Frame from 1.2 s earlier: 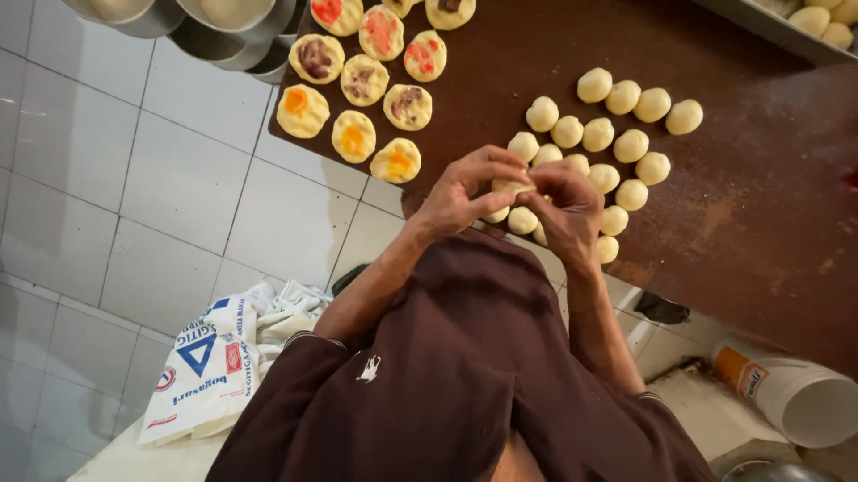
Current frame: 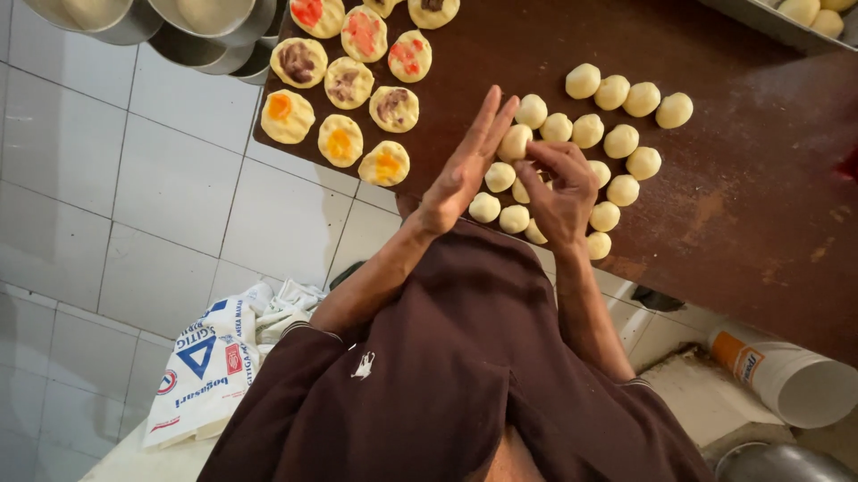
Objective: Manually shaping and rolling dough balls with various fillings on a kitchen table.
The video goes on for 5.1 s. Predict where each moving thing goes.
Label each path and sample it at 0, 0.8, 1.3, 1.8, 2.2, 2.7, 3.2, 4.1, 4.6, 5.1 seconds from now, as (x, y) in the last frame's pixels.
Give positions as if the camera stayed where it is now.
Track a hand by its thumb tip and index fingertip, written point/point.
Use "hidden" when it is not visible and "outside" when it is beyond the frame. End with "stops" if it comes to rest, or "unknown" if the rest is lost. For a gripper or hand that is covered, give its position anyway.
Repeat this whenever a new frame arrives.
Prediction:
pale round dough ball: (515, 142) (580, 38) (547, 44) stops
dough piece with orange filling: (385, 165) (385, 165) (434, 133) (468, 119) (489, 143) (503, 174) (473, 167) (447, 167) (449, 179) (471, 183)
dough piece with brown filling: (394, 108) (394, 108) (394, 108) (394, 108) (394, 108) (394, 108) (394, 108) (394, 108) (394, 108) (381, 78)
left hand: (459, 172)/(494, 89) (444, 162)/(439, 117) (378, 166)/(370, 145) (409, 143)/(404, 121) (475, 157)/(482, 122) (485, 171)/(506, 149) (488, 169)/(502, 148) (414, 142)/(445, 111) (373, 142)/(375, 116) (357, 138)/(355, 116)
right hand: (521, 161)/(528, 141) (571, 44)/(574, 22) (466, 147)/(478, 133) (508, 134)/(504, 114) (493, 172)/(518, 137) (502, 189)/(527, 178) (509, 193)/(508, 152) (447, 182)/(445, 142) (429, 186)/(427, 153) (417, 95)/(421, 87)

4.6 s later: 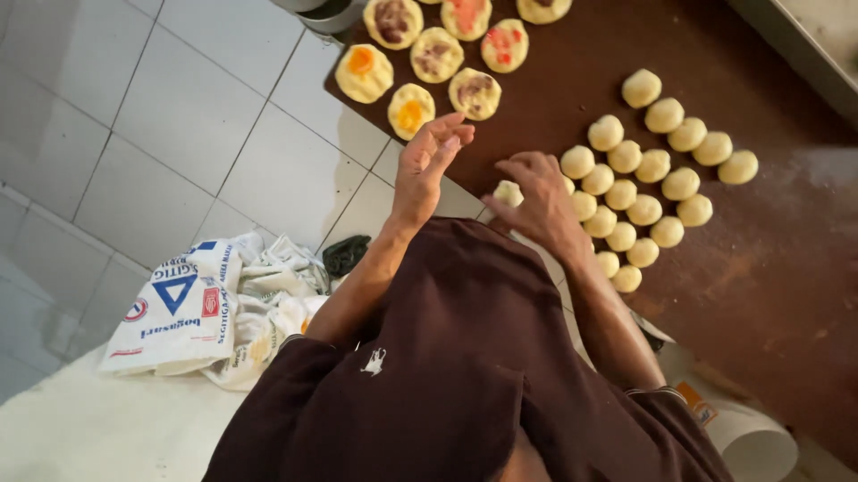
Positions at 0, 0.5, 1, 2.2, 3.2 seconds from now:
dough piece with orange filling: (508, 194) (528, 203) stops
dough piece with brown filling: (475, 94) (491, 81) (592, 139) (634, 193) (574, 147)
left hand: (454, 141)/(460, 114) (438, 133)/(441, 109) (541, 160)/(556, 121) (615, 190)/(622, 168) (560, 130)/(577, 94)
right hand: (493, 198)/(500, 165) (506, 104)/(511, 96) (590, 173)/(623, 129) (617, 213)/(635, 199) (570, 183)/(595, 145)

